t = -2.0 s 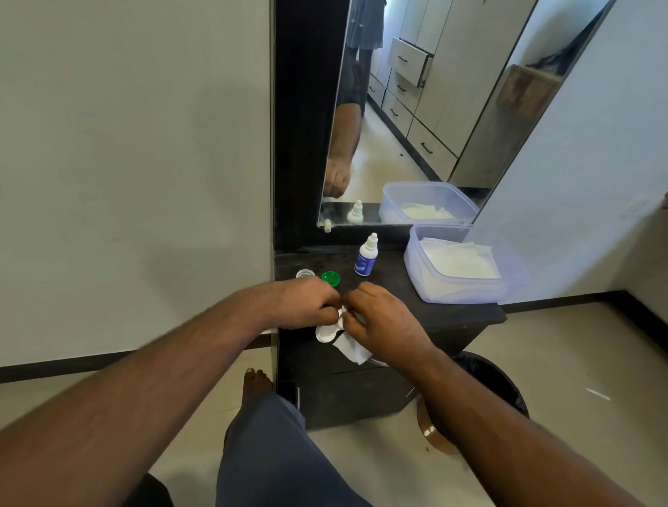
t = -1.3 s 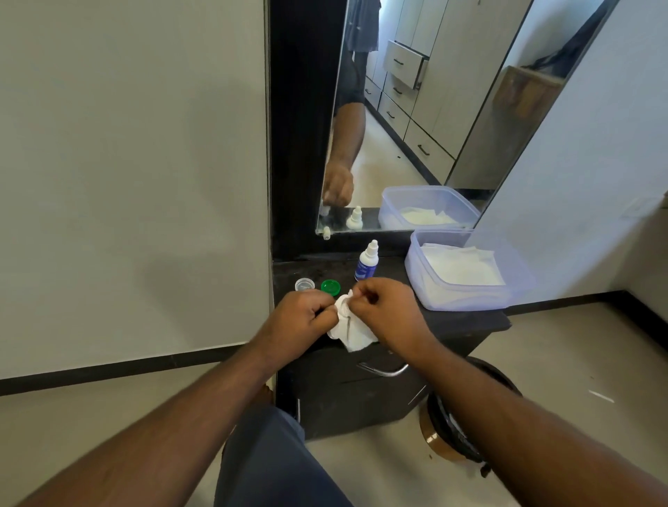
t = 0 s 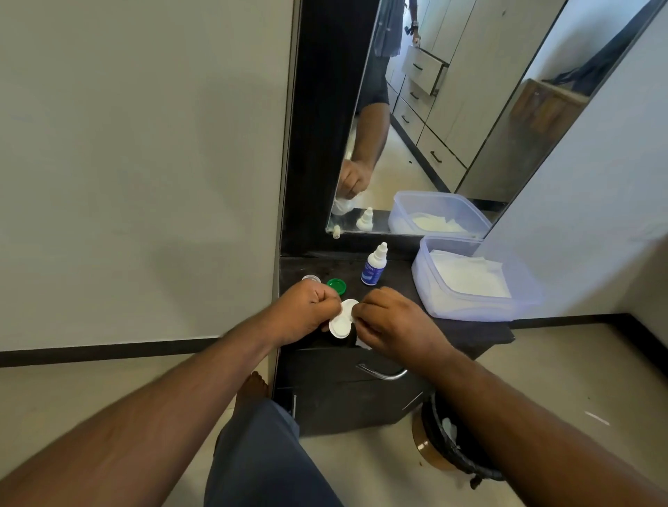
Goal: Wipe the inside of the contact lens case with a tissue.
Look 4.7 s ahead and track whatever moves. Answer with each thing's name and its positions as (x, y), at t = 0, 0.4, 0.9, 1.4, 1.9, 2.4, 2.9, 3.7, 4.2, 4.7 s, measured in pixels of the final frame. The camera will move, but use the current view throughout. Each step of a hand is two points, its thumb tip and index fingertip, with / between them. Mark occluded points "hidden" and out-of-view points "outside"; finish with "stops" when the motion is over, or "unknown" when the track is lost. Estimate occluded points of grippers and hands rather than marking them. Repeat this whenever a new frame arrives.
white contact lens case: (343, 319) (344, 325) (347, 311) (346, 313) (343, 300) (342, 315) (342, 298) (338, 289) (335, 301) (339, 304)
white tissue: (362, 342) (359, 347) (353, 335) (362, 365) (363, 350) (349, 359) (335, 356) (327, 350) (335, 347) (370, 341)
left hand: (336, 305)/(330, 322) (340, 314)/(340, 330) (338, 310)/(337, 327) (334, 302)/(330, 323) (332, 296)/(331, 315) (338, 301)/(331, 323) (331, 293)/(329, 315) (330, 297)/(325, 321) (324, 291)/(332, 308) (339, 309)/(341, 284)
right hand: (354, 322)/(355, 320) (353, 316)/(350, 320) (356, 304)/(351, 307) (354, 326)/(348, 313) (387, 319)/(381, 310) (349, 331)/(346, 327) (340, 319)/(341, 326) (346, 304)/(344, 308) (350, 306)/(351, 303) (370, 291)/(372, 282)

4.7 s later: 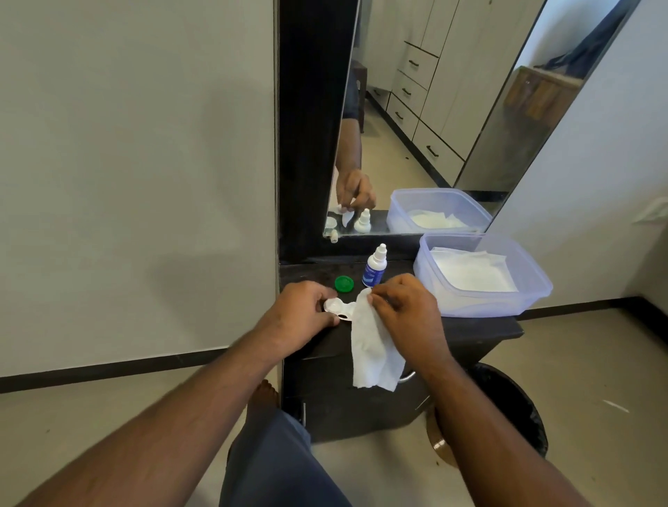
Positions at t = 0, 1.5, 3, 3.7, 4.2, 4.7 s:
white contact lens case: (339, 309) (341, 319) (350, 296) (346, 314) stops
left hand: (340, 315)/(340, 289) (348, 330)/(346, 315) (344, 302)/(343, 310) (354, 312)/(357, 329) (345, 307)/(353, 327) (349, 305)/(355, 324)
right hand: (370, 295)/(371, 285) (350, 308)/(347, 308) (403, 304)/(397, 295) (356, 305)/(354, 292) (367, 301)/(362, 291) (377, 303)/(371, 295)

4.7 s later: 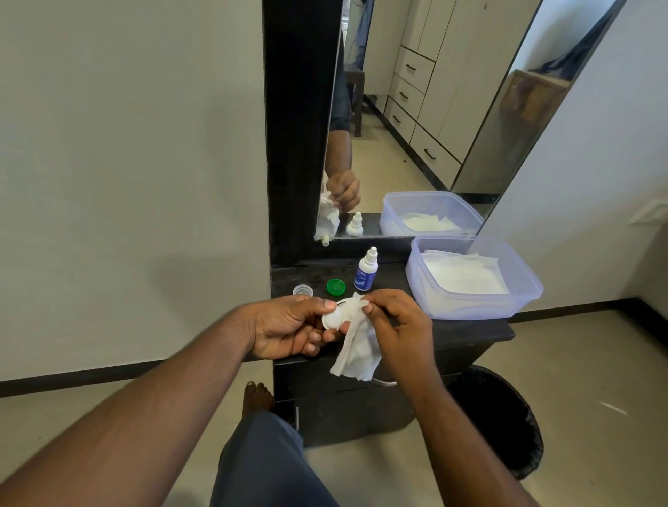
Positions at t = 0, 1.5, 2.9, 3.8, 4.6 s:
white contact lens case: (339, 315) (342, 317) (350, 326) (346, 334) (345, 332)
white tissue: (358, 345) (364, 344) (366, 345) (366, 327) (367, 337)
left hand: (340, 308)/(347, 328) (341, 320)/(349, 336) (349, 318)/(351, 320) (347, 324)/(347, 327) (345, 323)/(344, 325)
right hand: (369, 307)/(362, 298) (363, 303)/(355, 293) (376, 311)/(368, 305) (367, 331)/(362, 315) (374, 337)/(367, 329)

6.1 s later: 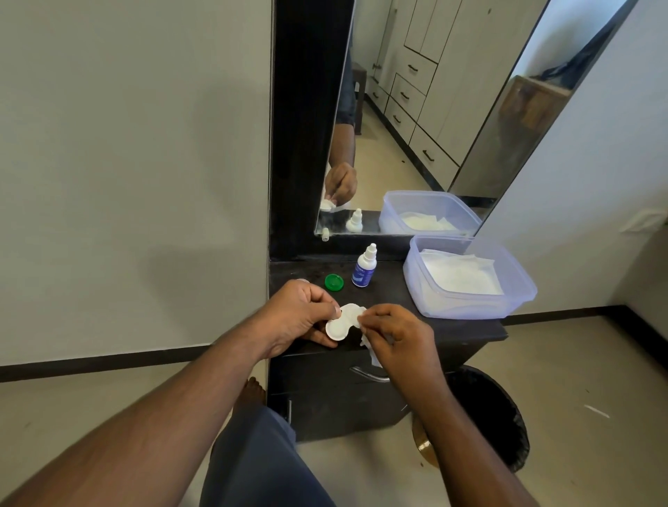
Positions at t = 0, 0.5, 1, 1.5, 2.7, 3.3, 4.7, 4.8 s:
white tissue: (371, 348) (361, 316) (364, 315) (368, 315) hidden hidden hidden hidden
right hand: (365, 329)/(359, 315) (361, 323)/(360, 311) (356, 334)/(355, 325) (369, 326)/(366, 317) (349, 341)/(347, 330) (347, 320)/(342, 312) (344, 328)/(345, 323) (343, 333)/(343, 326)

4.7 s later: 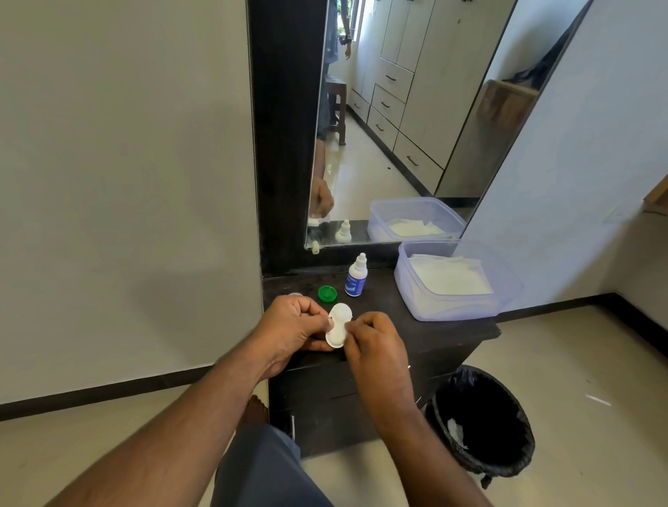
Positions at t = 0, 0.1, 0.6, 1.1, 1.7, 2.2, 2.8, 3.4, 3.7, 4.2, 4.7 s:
white tissue: hidden hidden hidden hidden hidden hidden hidden (353, 387) (357, 352) (370, 332) (375, 368)
right hand: (340, 337)/(341, 333) (339, 342)/(339, 336) (347, 346)/(348, 342) (338, 352)/(335, 346) (328, 369)/(329, 362) (335, 362)/(336, 359) (343, 351)/(349, 359) (348, 341)/(356, 351) (341, 349)/(347, 350) (355, 327)/(358, 325) (367, 334)/(368, 323)

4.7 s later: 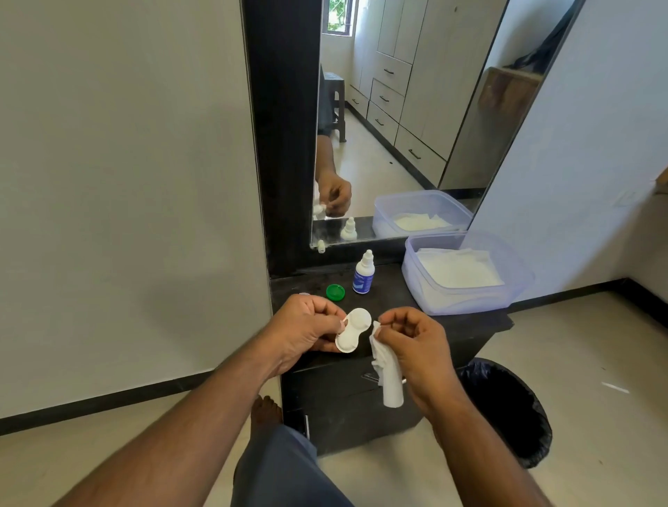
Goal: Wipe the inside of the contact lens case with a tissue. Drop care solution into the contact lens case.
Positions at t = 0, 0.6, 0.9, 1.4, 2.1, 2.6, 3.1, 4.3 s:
white tissue: (387, 366) (388, 355) (385, 356) (404, 362) (519, 392) (488, 421) (488, 421) hidden
left hand: (344, 328)/(349, 323) (328, 323)/(341, 320) (349, 314)/(342, 308) (354, 337)/(347, 307) (513, 348)/(524, 326) (512, 342)/(526, 325) (485, 356)/(485, 360) (374, 263)/(368, 244)
right hand: (378, 332)/(378, 321) (376, 315)/(376, 307) (372, 318)/(372, 309) (401, 328)/(404, 321) (541, 377)/(542, 368) (519, 379)/(514, 370) (510, 332)/(514, 326) (356, 283)/(353, 267)

